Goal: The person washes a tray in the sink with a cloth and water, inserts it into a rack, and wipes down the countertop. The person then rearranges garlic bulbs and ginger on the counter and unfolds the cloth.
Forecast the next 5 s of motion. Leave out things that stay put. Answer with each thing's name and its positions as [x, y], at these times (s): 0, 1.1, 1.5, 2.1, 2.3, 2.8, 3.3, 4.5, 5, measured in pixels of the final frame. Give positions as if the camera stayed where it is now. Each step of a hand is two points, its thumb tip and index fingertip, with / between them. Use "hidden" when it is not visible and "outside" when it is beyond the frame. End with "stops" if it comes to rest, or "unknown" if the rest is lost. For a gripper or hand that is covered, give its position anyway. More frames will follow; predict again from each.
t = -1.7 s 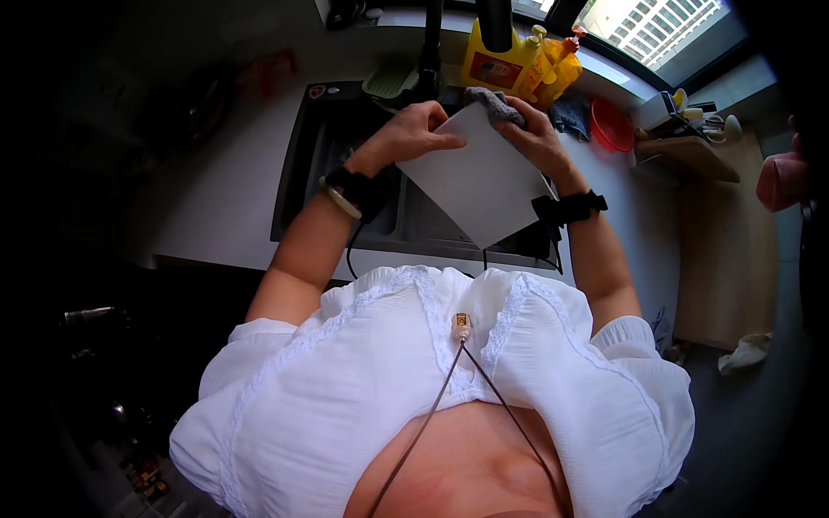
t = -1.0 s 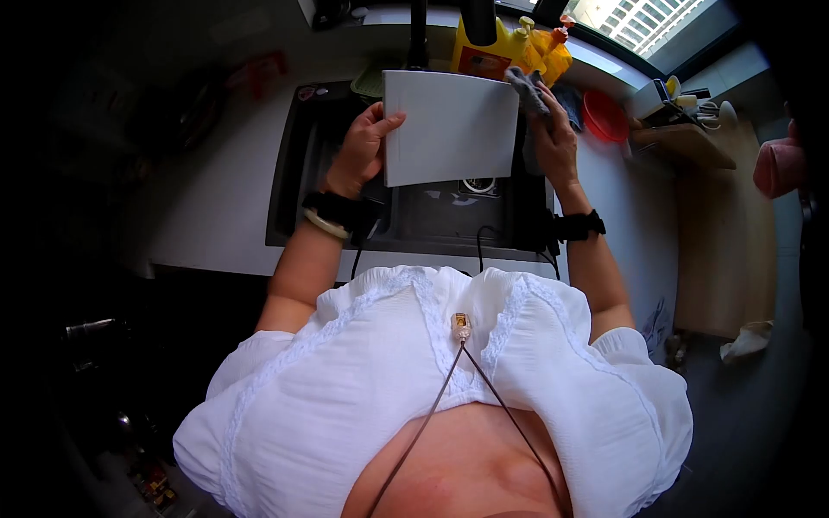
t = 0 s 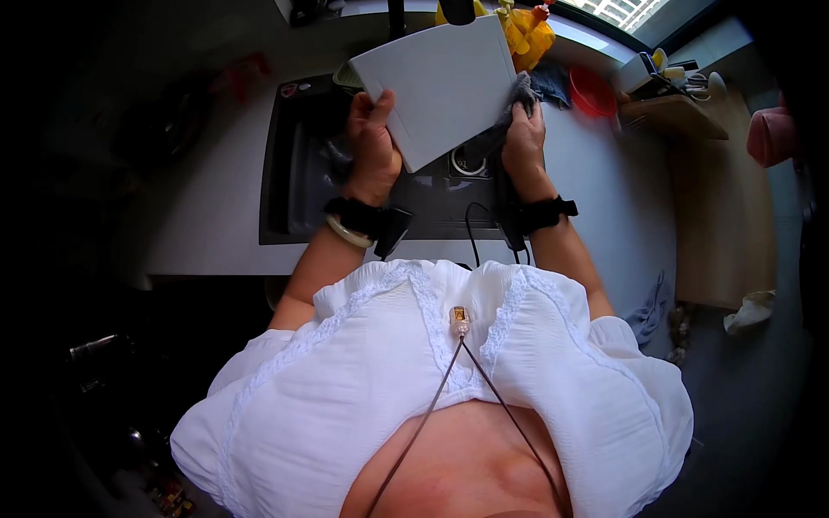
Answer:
white rectangular tray: [435, 91] [487, 127] [447, 111] [492, 165] [488, 154] [474, 118] [513, 123] [470, 125] [451, 144]
grey cleaning cloth: [517, 106] [479, 182] [467, 207] [477, 159] [515, 153] [526, 191] [505, 213] [513, 193] [511, 128]
left hand: [385, 92]/[391, 98] [411, 143]/[433, 130] [425, 128]/[422, 121] [513, 174]/[524, 148] [491, 154]/[500, 136] [464, 139]/[469, 135] [481, 158]/[479, 161] [430, 139]/[432, 127] [417, 167]/[421, 148]
right hand: [517, 99]/[520, 90] [467, 176]/[437, 166] [482, 184]/[461, 182] [490, 182]/[476, 164] [539, 155]/[535, 141] [565, 187]/[556, 182] [520, 204]/[516, 201] [513, 165]/[507, 165] [540, 99]/[536, 90]

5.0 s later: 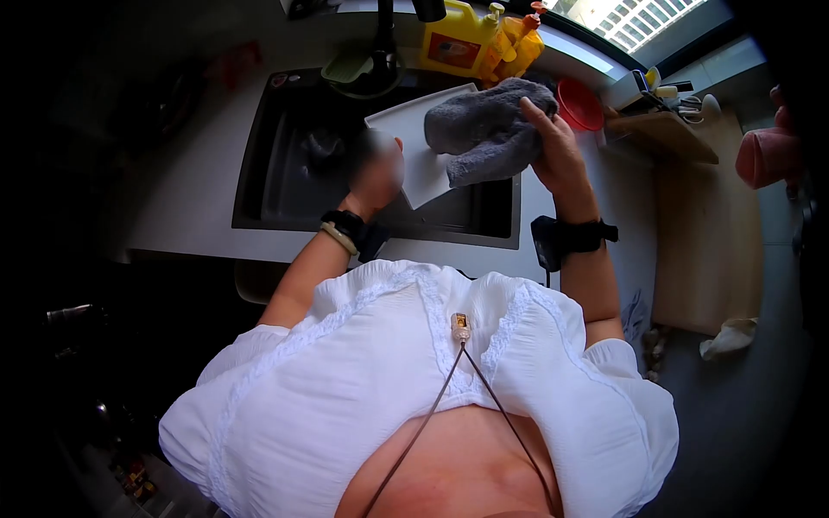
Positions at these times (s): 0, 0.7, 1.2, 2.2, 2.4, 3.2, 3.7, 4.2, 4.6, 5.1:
white rectangular tray: [431, 145] [450, 152] [451, 146] [456, 159] [441, 143] [445, 136] [497, 134] [616, 192] [641, 181] [638, 182]
grey cleaning cloth: [490, 129] [449, 118] [433, 147] [431, 134] [480, 120] [511, 195] [528, 216] stops
left hand: [395, 165]/[401, 146] [409, 170]/[419, 149] [404, 153]/[405, 124] [396, 119]/[420, 135] [383, 121]/[403, 128] [383, 107]/[403, 112] [435, 102]/[466, 112] [563, 151]/[560, 162] [513, 165]/[513, 174] [521, 172]/[521, 181]
right hand: [521, 103]/[521, 97] [433, 139]/[448, 109] [436, 167]/[415, 155] [442, 147]/[424, 127] [493, 129]/[487, 113] [532, 187]/[515, 169] [552, 203]/[565, 191] [624, 214]/[617, 212] [651, 196]/[643, 194] [650, 198]/[645, 196]

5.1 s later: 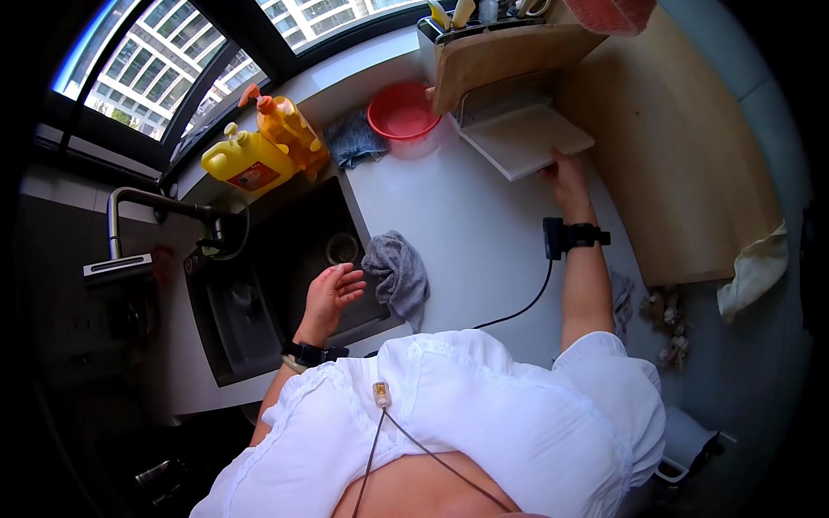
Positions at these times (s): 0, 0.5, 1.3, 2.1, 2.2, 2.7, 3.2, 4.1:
white rectangular tray: [526, 139] [433, 203] [299, 259] [318, 247] [318, 246] [327, 222] [329, 230] [315, 250]
grey cleaning cloth: [398, 275] [398, 275] [414, 239] [526, 121] [525, 121] [528, 119] [504, 117] [516, 113]
left hand: [338, 265]/[352, 266] [373, 247]/[401, 252] [284, 291]/[285, 278] [303, 274]/[304, 265] [301, 275]/[302, 266] [301, 249]/[305, 241] [306, 256]/[308, 250] [295, 275]/[296, 269]
right hand: [552, 146]/[546, 148] [478, 218]/[468, 220] [427, 210]/[424, 197] [503, 115]/[518, 102] [504, 118]/[518, 105] [514, 115]/[515, 109] [474, 110]/[477, 100] [483, 111]/[491, 96]

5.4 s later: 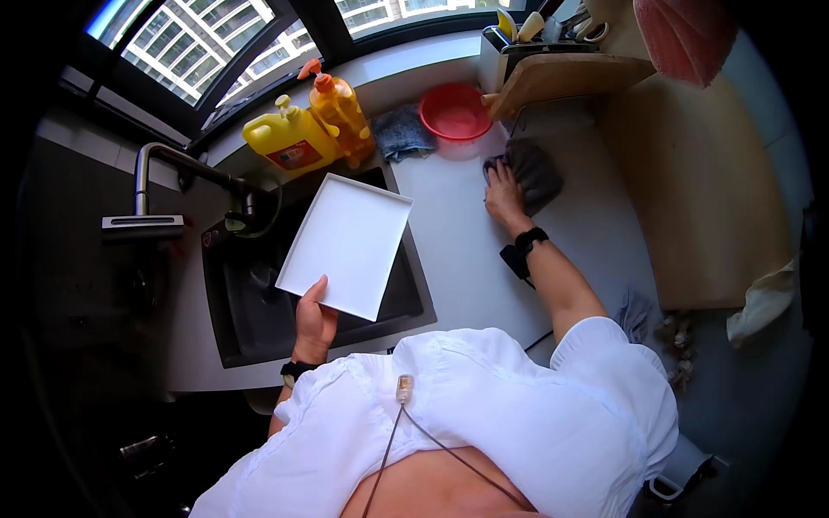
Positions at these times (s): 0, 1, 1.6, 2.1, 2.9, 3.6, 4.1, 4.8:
white rectangular tray: [347, 245] [515, 194] [569, 144] [571, 148] [569, 151] [571, 151] [567, 200] [473, 256]
grey cleaning cloth: [526, 175] [460, 232] stops
left hand: [323, 276]/[327, 264] [409, 224]/[433, 228] [376, 257]/[389, 258] [382, 256]/[393, 258] unknown
right hand: [488, 188]/[490, 169] [559, 207]/[552, 207] [605, 144]/[600, 148] [605, 150]/[599, 154] [603, 156]/[598, 162] [605, 154]/[615, 161] [608, 196]/[602, 188] [528, 257]/[513, 250]

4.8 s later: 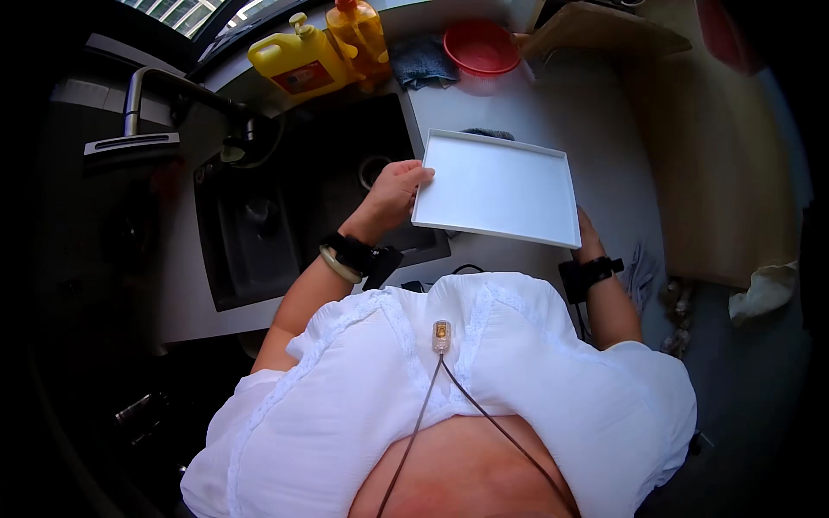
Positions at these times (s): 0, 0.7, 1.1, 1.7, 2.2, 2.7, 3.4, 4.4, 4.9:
white rectangular tray: [497, 188] [610, 109] [597, 81] [581, 75] [571, 70] stops
grey cleaning cloth: [487, 133] [487, 133] [487, 133] [487, 133] [487, 133] [487, 133] [487, 133] [422, 171] [472, 271]
left hand: [431, 171]/[437, 176] [445, 169]/[454, 174] [396, 195]/[403, 196] [398, 195]/[404, 195] [393, 201]/[398, 202] [398, 200]/[403, 200] [381, 204]/[387, 203] [342, 265]/[348, 261] [323, 282]/[331, 277]
right hand: [552, 196]/[536, 188] [618, 122]/[608, 122] [610, 89]/[602, 88] [583, 83]/[573, 86] [571, 81]/[570, 86] [563, 79]/[565, 86] [566, 81]/[563, 92] [400, 173]/[402, 135] [471, 241]/[501, 214]

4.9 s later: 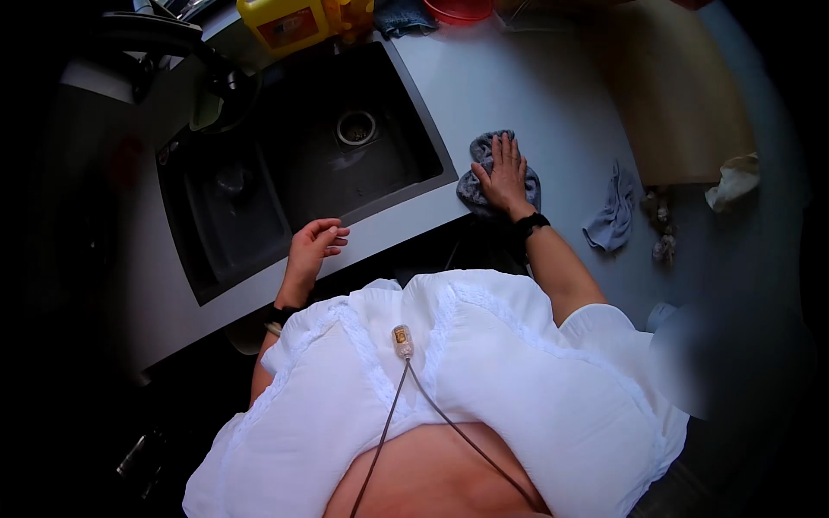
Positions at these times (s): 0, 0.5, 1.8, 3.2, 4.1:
grey cleaning cloth: [497, 176] [522, 174] [553, 218] outside [434, 83]
left hand: [333, 226]/[339, 222] [353, 218]/[358, 213] [381, 212]/[384, 208] [398, 154]/[397, 154] [387, 64]/[397, 64]
right hand: [474, 165]/[497, 138] [494, 166]/[527, 145] [534, 210]/[559, 193] outside [479, 37]/[443, 46]

